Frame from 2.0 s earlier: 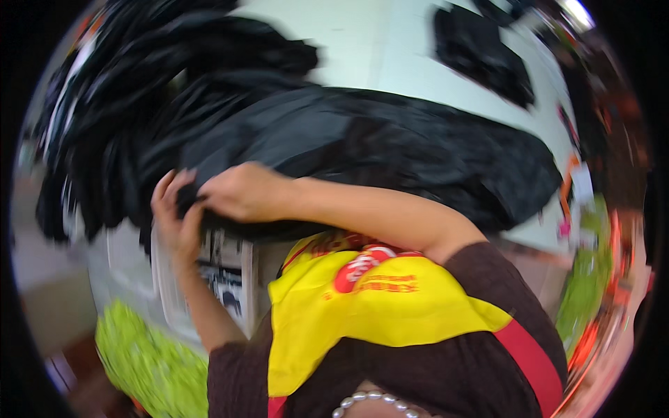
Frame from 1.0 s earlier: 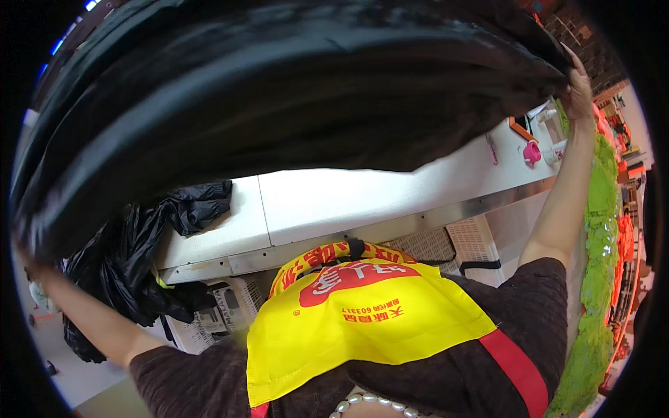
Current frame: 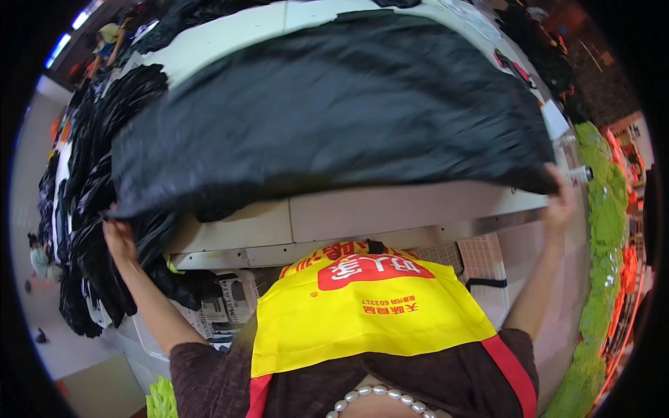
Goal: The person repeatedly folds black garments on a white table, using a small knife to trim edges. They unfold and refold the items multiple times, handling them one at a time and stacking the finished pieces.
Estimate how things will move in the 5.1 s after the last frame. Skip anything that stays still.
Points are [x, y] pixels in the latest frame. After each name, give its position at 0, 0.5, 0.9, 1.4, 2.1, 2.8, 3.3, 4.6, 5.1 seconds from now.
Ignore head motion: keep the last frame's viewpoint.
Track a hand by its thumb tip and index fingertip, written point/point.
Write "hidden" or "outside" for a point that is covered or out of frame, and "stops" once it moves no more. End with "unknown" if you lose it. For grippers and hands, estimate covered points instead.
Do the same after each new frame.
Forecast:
black trousers: [334, 120] [344, 180] [344, 186] [334, 190] [336, 190] [324, 181] [280, 185] [248, 185] [267, 212]
left hand: [106, 221]/[107, 212] [163, 244]/[171, 239] [193, 240]/[201, 240] [185, 257]/[183, 254] [158, 238]/[158, 236] [163, 214]/[158, 214] [165, 239]/[155, 248] [152, 234]/[148, 232] [155, 237]/[154, 239]
right hand: [549, 192]/[548, 167] [487, 195]/[487, 189] [507, 171]/[509, 173] [504, 184]/[502, 184] [503, 173]/[506, 171] [497, 148]/[500, 145] [475, 129]/[479, 121] [356, 182]/[359, 169] [347, 178]/[352, 163]

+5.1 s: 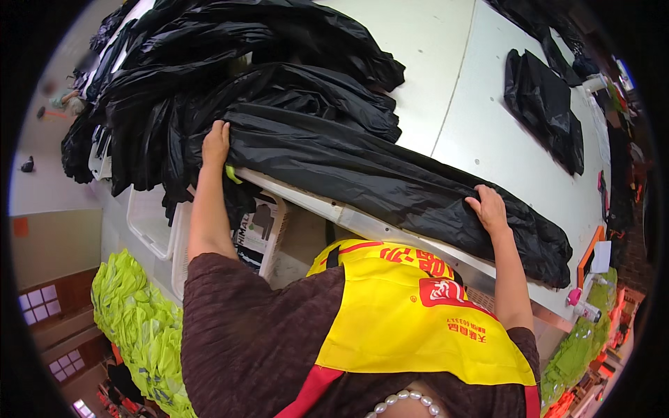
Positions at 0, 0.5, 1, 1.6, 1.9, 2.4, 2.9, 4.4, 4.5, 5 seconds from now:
black trousers: [387, 180] [406, 189] [444, 195] [417, 183] [469, 200] [512, 215] [521, 228] [486, 211] [493, 212] [489, 218]
left hand: [227, 124]/[223, 124] [218, 135]/[207, 137] [236, 144]/[245, 144] [170, 77]/[179, 72] [601, 87]/[583, 49] [532, 261]/[547, 253] [479, 209]/[489, 184] [440, 197]/[441, 159] [441, 198]/[442, 159] [458, 178]/[457, 155]
right hand: [469, 199]/[479, 189] [487, 210]/[504, 191] [497, 229]/[517, 214] [425, 243]/[439, 207] [396, 232]/[402, 192] [450, 259]/[445, 242] [559, 231]/[560, 231] [544, 255]/[551, 249] [556, 249]/[559, 241] [546, 223]/[541, 225]

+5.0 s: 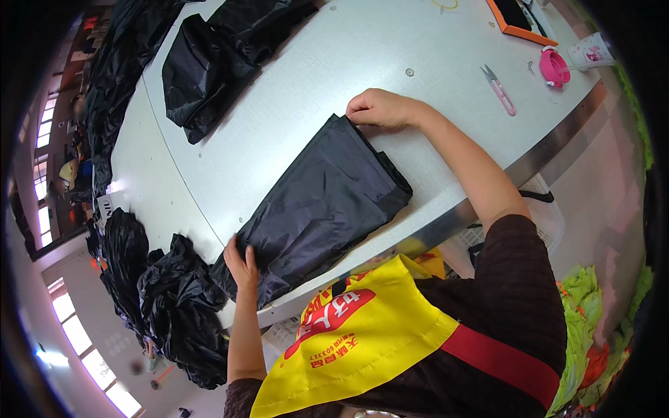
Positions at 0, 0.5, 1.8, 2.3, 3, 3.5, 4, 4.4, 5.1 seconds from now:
black trousers: [314, 209] [330, 202] [323, 207] [322, 208] [294, 235] [318, 195] [339, 187] [334, 195] outside
small pink thread snips: [500, 91] [500, 91] [372, 87] [503, 99] stops
left hand: [250, 245]/[235, 234] [341, 105]/[341, 101] [300, 82]/[307, 81] [219, 285]/[210, 290] [239, 293]/[244, 288] [283, 233]/[266, 206] [325, 223]/[301, 190] [327, 226]/[300, 197] [278, 259]/[251, 258]
right hand: [349, 120]/[352, 128] [352, 86]/[354, 89] [385, 88]/[392, 93] [429, 119]/[435, 84] [271, 242]/[267, 213] [291, 207]/[276, 209] [377, 198]/[390, 191] [367, 157]/[378, 160] outside

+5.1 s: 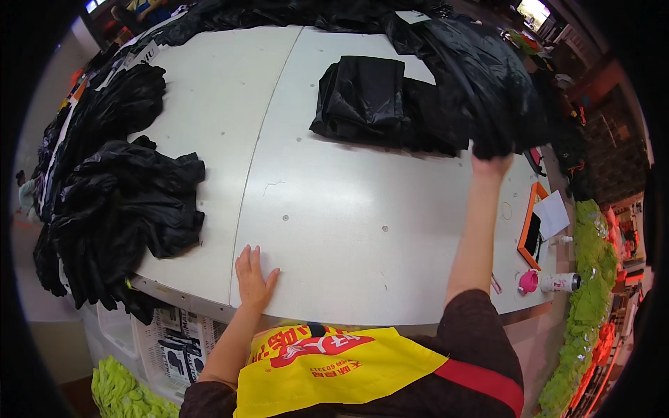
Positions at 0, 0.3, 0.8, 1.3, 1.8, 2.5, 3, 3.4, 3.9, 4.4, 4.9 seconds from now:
black trousers: [481, 89] [430, 102] [406, 120] stops
black trousers: [141, 225] [141, 225] [141, 225] [150, 293] [172, 337] [196, 384] [170, 408] [167, 390] [156, 391] [152, 386] [166, 402]
left hand: [274, 272]/[255, 250] [274, 271]/[259, 251] [238, 254]/[235, 233] [239, 296]/[229, 281] [249, 355]/[208, 304] [185, 392]/[173, 368] outside/[135, 412] [113, 407]/[109, 397] [106, 387]/[105, 378] [169, 391]/[159, 382] [161, 417]/outside
right hand: [506, 133]/[493, 116] [440, 122]/[435, 129] [371, 254]/[366, 253] [253, 295]/[256, 275] [236, 335]/[227, 303] [197, 357]/[165, 335] [199, 364]/[179, 353] [204, 412]/[157, 401] [204, 374]/[189, 371] [209, 403]/[206, 404] [218, 371]/[220, 366]

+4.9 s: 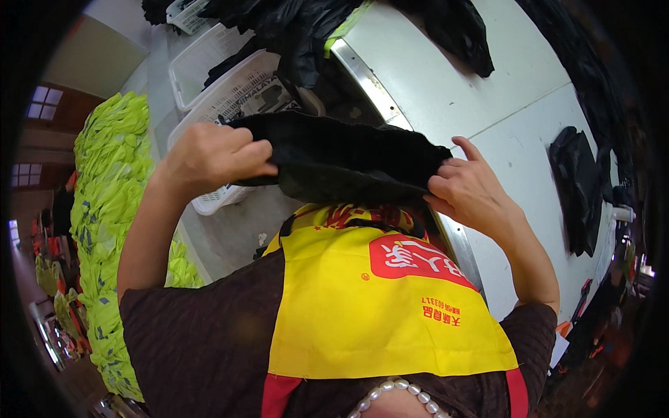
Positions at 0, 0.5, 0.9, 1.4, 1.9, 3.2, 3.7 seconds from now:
black trousers: [345, 159] [315, 154] [269, 52] outside outside [386, 75] [412, 61]
left hand: [265, 166]/[248, 155] [213, 139]/[201, 140] [66, 80]/[70, 54] unknown
right hand: [434, 196]/[446, 195] [427, 180]/[442, 173] [490, 64]/[496, 36] unknown

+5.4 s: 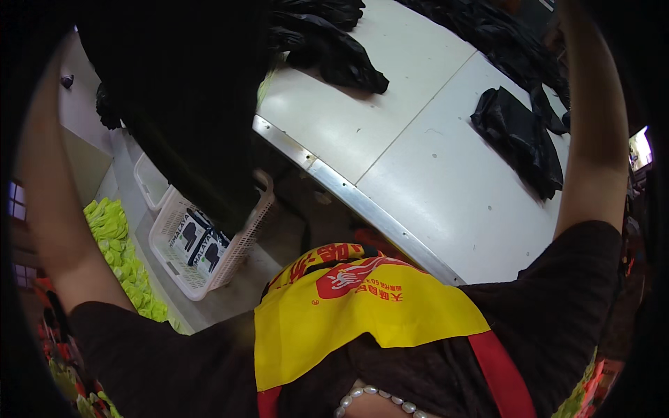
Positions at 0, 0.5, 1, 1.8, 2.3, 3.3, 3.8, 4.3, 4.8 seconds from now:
black trousers: hidden [450, 111] [410, 174] [383, 155] [386, 150] [380, 148] [385, 152] [374, 159] [391, 172]

